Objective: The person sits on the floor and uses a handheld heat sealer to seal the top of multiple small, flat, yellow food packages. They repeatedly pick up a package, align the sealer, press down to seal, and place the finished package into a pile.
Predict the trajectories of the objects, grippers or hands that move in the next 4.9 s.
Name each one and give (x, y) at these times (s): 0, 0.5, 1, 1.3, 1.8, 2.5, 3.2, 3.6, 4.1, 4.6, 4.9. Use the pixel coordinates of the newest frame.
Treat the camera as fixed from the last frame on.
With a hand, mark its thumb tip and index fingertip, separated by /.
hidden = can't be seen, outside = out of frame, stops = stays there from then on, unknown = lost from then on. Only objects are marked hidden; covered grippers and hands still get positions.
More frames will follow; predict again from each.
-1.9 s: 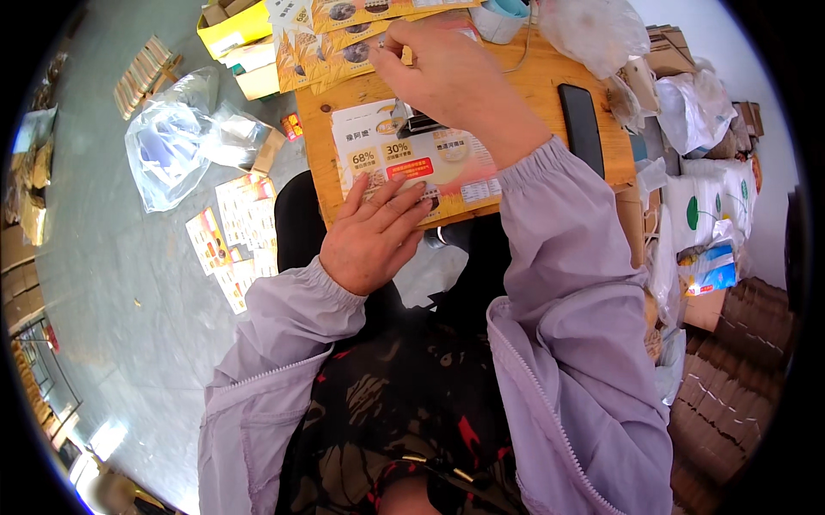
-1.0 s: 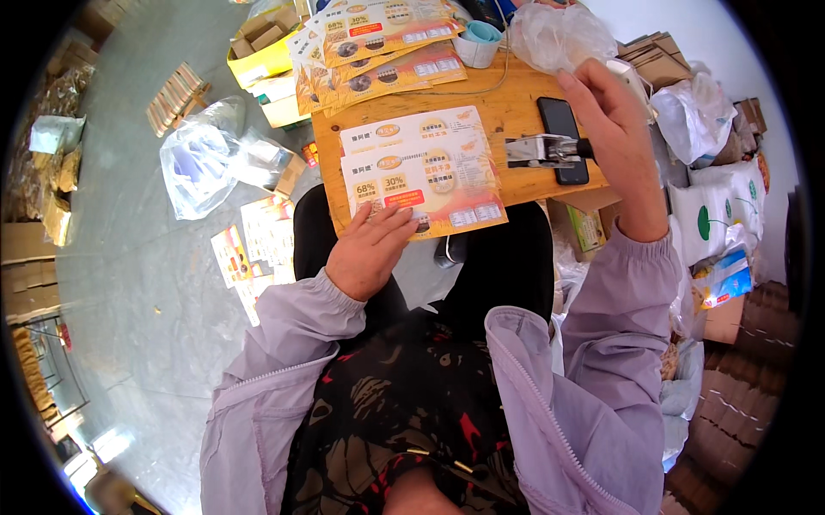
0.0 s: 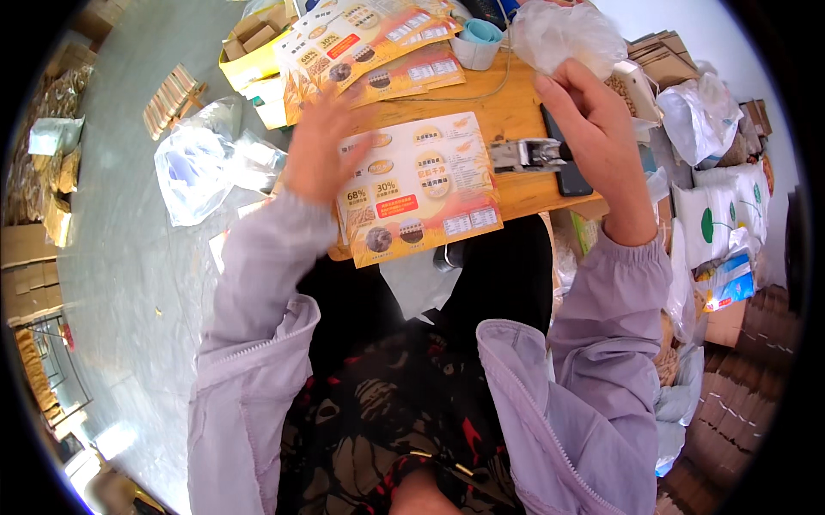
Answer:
metal hand stamp with black handle: (530, 154) (410, 141) (399, 148) (393, 152) (400, 146) (557, 103) (565, 140) (512, 131) (413, 138) (404, 145) (403, 149)
flat yellow printed package: (419, 200) (419, 200) (419, 200) (419, 200) (419, 200) (412, 190) outside (362, 51) stops
left hand: (372, 142)/(376, 106) (403, 250)/(417, 215) (403, 253)/(419, 217) (405, 256)/(421, 223) (403, 251)/(417, 218) (392, 236)/(395, 224) (321, 22)/(323, 3) (396, 227)/(414, 185) (417, 248)/(431, 211) (417, 247)/(430, 211) (415, 254)/(432, 215)
right hand: (539, 84)/(559, 102) (383, 76)/(412, 85) (368, 98)/(381, 103) (370, 106)/(381, 110) (365, 88)/(390, 96) (590, 25)/(615, 84) (591, 72)/(609, 120) (522, 60)/(551, 103) (396, 68)/(421, 101) (381, 79)/(396, 91) (377, 95)/(392, 98)

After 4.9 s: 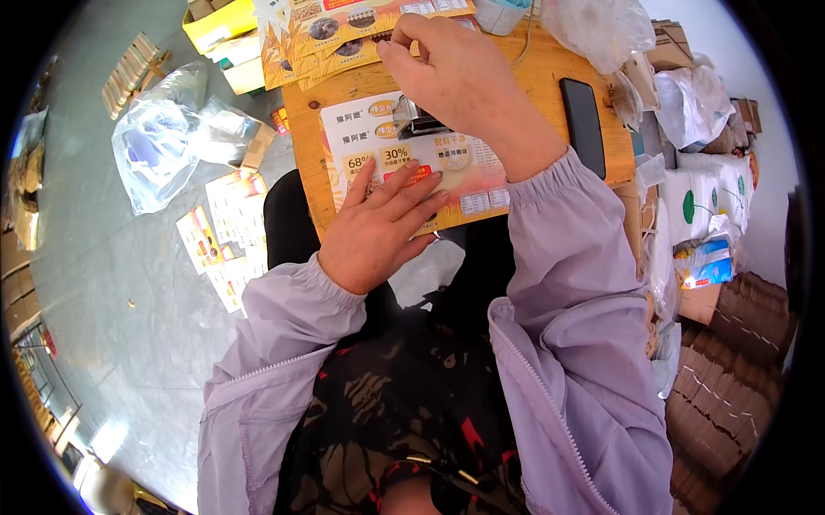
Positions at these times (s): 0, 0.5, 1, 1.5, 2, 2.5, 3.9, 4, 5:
metal hand stamp with black handle: (420, 118) (433, 110) (622, 116) (609, 141) (571, 137) (433, 113) (466, 89) (486, 86) (623, 145)
flat yellow printed package: (423, 176) (423, 176) (431, 166) (425, 94) outside stops
flat yellow printed package: (361, 112) (361, 112) (361, 112) (361, 112) (361, 112) (361, 112) (361, 112) (439, 174) (441, 27)
left hand: (422, 238)/(446, 196) (418, 230)/(438, 191) (416, 219)/(424, 207) (351, 150)/(366, 117) (403, 114)/(416, 72) (408, 235)/(426, 192) (406, 227)/(422, 197) (405, 226)/(420, 198) (332, 58)/(331, 31)
right hand: (395, 50)/(408, 56) (402, 23)/(421, 46) (671, 38)/(650, 61) (649, 67)/(644, 102) (600, 54)/(605, 89) (415, 20)/(427, 45) outside/(492, 15) outside/(518, 13) (666, 76)/(669, 113)

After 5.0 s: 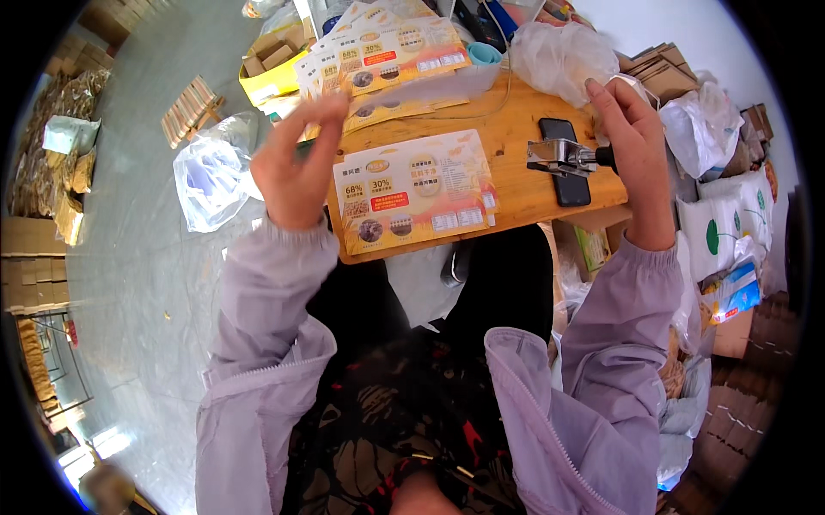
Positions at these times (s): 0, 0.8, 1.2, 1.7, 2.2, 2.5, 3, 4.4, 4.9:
metal hand stamp with black handle: (569, 157) (424, 157) (411, 158) (407, 163) (405, 164) (449, 144) (557, 173) (430, 163) (417, 167)
flat yellow printed package: (410, 94) (355, 100) stops
flat yellow printed package: (411, 196) (411, 196) (411, 196) (411, 196) (411, 196) (411, 196) (420, 196) (376, 64) (376, 64)
left hand: (341, 120)/(339, 103) (421, 252)/(434, 218) (424, 254)/(438, 221) (423, 256)/(438, 221) (423, 254)/(437, 219) (414, 254)/(427, 222) (402, 244)/(410, 230) (418, 264)/(425, 226) (415, 267)/(426, 226)
right hand: (591, 85)/(607, 118) (408, 92)/(434, 105) (384, 99)/(408, 110) (380, 112)/(398, 117) (383, 118)/(402, 126) (444, 73)/(471, 95) (574, 103)/(596, 135) (411, 103)/(442, 117) (394, 122)/(413, 126)

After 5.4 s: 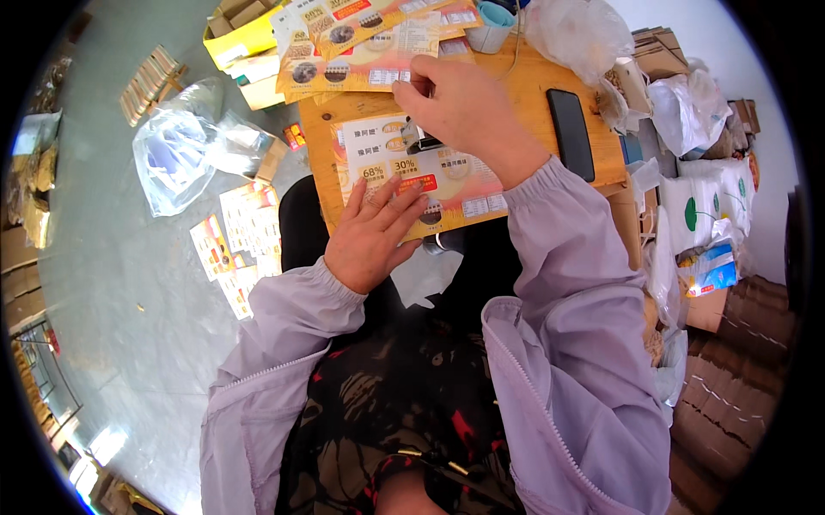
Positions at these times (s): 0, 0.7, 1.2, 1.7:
metal hand stamp with black handle: (424, 135) (592, 159) (588, 163) (506, 140)
flat yellow printed package: (431, 187) (437, 176) outside (382, 13)
left hand: (411, 244)/(424, 200) (405, 229)/(420, 211) outside (410, 234)/(431, 195)
right hand: (400, 85)/(423, 89) (618, 94)/(630, 123) (612, 103)/(620, 128) (515, 75)/(535, 95)

